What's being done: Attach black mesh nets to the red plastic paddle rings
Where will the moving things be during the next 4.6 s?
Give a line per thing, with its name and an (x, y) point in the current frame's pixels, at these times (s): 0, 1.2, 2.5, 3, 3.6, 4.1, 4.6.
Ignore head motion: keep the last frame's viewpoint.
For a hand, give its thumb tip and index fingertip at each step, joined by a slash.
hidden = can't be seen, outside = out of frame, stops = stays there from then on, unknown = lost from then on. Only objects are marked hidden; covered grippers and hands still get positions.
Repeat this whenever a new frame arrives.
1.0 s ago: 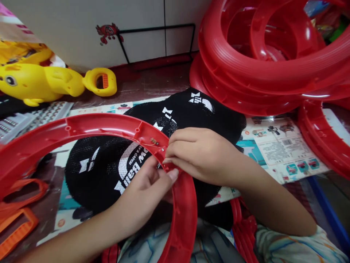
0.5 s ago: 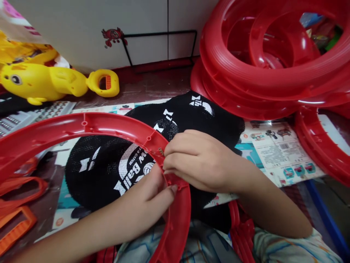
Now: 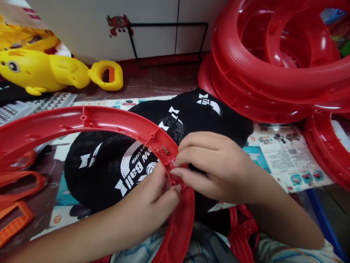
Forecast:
red plastic paddle ring: (87, 201) (24, 250) (133, 225) (156, 219) (157, 195) (162, 199) (159, 199)
left hand: (180, 180)/(182, 174) (161, 122)/(157, 127) (5, 113)/(44, 118) (144, 153)/(143, 150) (141, 149)/(155, 140) (147, 144)/(152, 149) (141, 152)/(156, 153)
right hand: (175, 164)/(175, 165) (143, 178)/(147, 140) (233, 136)/(207, 124) (218, 156)/(182, 150) (208, 148)/(176, 142) (207, 148)/(175, 144) (208, 145)/(178, 142)

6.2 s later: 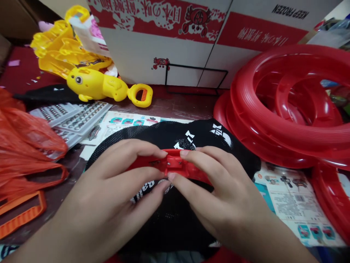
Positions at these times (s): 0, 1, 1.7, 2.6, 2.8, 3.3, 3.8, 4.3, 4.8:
red plastic paddle ring: (161, 219) (166, 223) (176, 229) (179, 232) (178, 232) (181, 236) (178, 232) (169, 235) (159, 237)
left hand: (159, 174)/(166, 176) (156, 174)/(167, 176) (171, 174)/(175, 174) (178, 170)/(171, 177) (181, 167)/(167, 174) (197, 162)/(185, 171) (193, 159)/(183, 147) (179, 177)/(175, 171) (176, 168)/(184, 167)
right hand: (193, 183)/(174, 173) (207, 181)/(185, 169) (196, 187)/(189, 178) (204, 189)/(188, 177) (202, 189)/(188, 176) (211, 191)/(196, 186) (214, 178)/(199, 166) (208, 171)/(189, 164) (200, 163)/(193, 167)

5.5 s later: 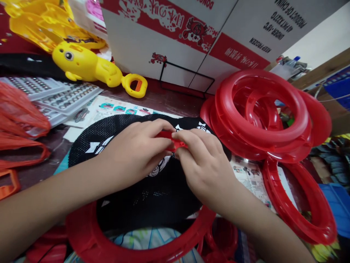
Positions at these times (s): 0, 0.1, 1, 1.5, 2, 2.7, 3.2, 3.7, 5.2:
red plastic paddle ring: (145, 199) (144, 199) (148, 200) (149, 201) (160, 197) (178, 171) (158, 180) (158, 180) (154, 186)
black mesh net with white logo: (150, 177) (150, 177) (150, 177) (150, 177) (149, 162) hidden outside (168, 232) (157, 175)
left hand: (168, 146)/(173, 146) (167, 145)/(173, 144) (160, 143)/(165, 132) (161, 143)/(164, 137) (132, 134)/(127, 131) unknown
right hand: (179, 152)/(174, 147) (177, 152)/(169, 145) (183, 142)/(178, 146) (181, 156)/(172, 148) (197, 155)/(191, 148) (191, 122)/(197, 97) unknown

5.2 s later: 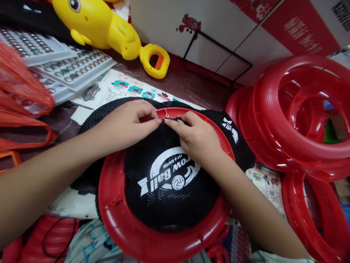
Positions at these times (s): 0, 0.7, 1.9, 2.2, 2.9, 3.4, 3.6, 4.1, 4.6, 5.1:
red plastic paddle ring: (167, 184) (164, 195) (161, 193) (161, 193) (160, 192) (156, 192) (155, 191) (154, 192) (156, 192) (153, 190)
left hand: (161, 119)/(155, 126) (157, 120)/(160, 110) (168, 128)/(163, 134) (170, 127)/(163, 134) (169, 130)/(168, 132) (168, 133)/(183, 133) (167, 134)/(183, 132) (167, 136)/(183, 130) (170, 137)/(183, 133) (170, 138)/(183, 135)
right hand: (177, 125)/(163, 120) (180, 129)/(177, 126) (178, 132)/(177, 136) (179, 130)/(179, 136) (187, 132)/(185, 138) (189, 130)/(188, 137) (190, 130)/(190, 138) (189, 129)/(190, 136) (199, 136)/(196, 137) (204, 137)/(199, 134)

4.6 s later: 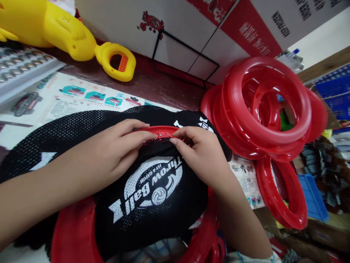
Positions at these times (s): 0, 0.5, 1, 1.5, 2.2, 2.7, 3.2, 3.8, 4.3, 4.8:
red plastic paddle ring: (137, 205) (136, 199) (136, 198) (141, 203) (141, 206) (140, 204) (142, 203) (139, 197) (139, 199) (141, 209)
black mesh net with white logo: (151, 187) (152, 185) (152, 185) (152, 190) (144, 190) (142, 189) (143, 189) (143, 186) (143, 188) (144, 196)
left hand: (141, 144)/(156, 137) (142, 145)/(157, 139) (141, 145)/(157, 139) (134, 136)/(145, 130) (162, 127)/(158, 129) (159, 128)/(155, 128) (159, 131)/(154, 134) (159, 127)/(154, 133) (157, 126)/(152, 131) (154, 134)/(151, 135)
right hand: (174, 138)/(171, 139) (179, 138)/(174, 136) (182, 139)/(177, 138) (187, 149)/(189, 154) (164, 138)/(169, 134) (157, 136)/(161, 135) (164, 133)/(163, 136) (168, 130)/(170, 138) (167, 128)/(169, 138) (176, 148)/(179, 147)

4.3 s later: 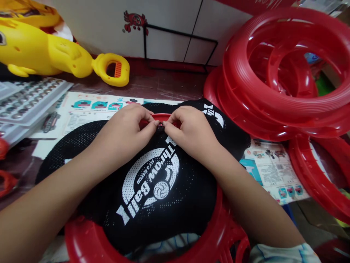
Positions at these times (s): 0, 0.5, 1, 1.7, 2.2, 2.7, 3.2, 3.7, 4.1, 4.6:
red plastic paddle ring: (148, 194) (149, 203) (152, 204) (154, 202) (154, 203) (149, 198) (150, 201) (147, 200) (146, 199) (150, 200)
black mesh net with white logo: (150, 183) (151, 190) (151, 192) (152, 190) (152, 191) (145, 188) stops
left hand: (156, 120)/(153, 126) (151, 127)/(151, 130) (168, 136)/(164, 140) (167, 136)/(164, 141) (167, 136)/(162, 141) (143, 136)/(136, 132) (159, 132)/(157, 136) (158, 128)/(151, 135) (157, 128)/(153, 133) (154, 129)/(151, 134)
right hand: (167, 120)/(170, 130) (178, 139)/(182, 137) (172, 140)/(176, 146) (183, 137)/(183, 144) (184, 134)/(187, 142) (175, 158)/(180, 159) (173, 141)/(171, 137) (175, 140)/(161, 137) (175, 140)/(161, 132) (181, 132)/(170, 128)

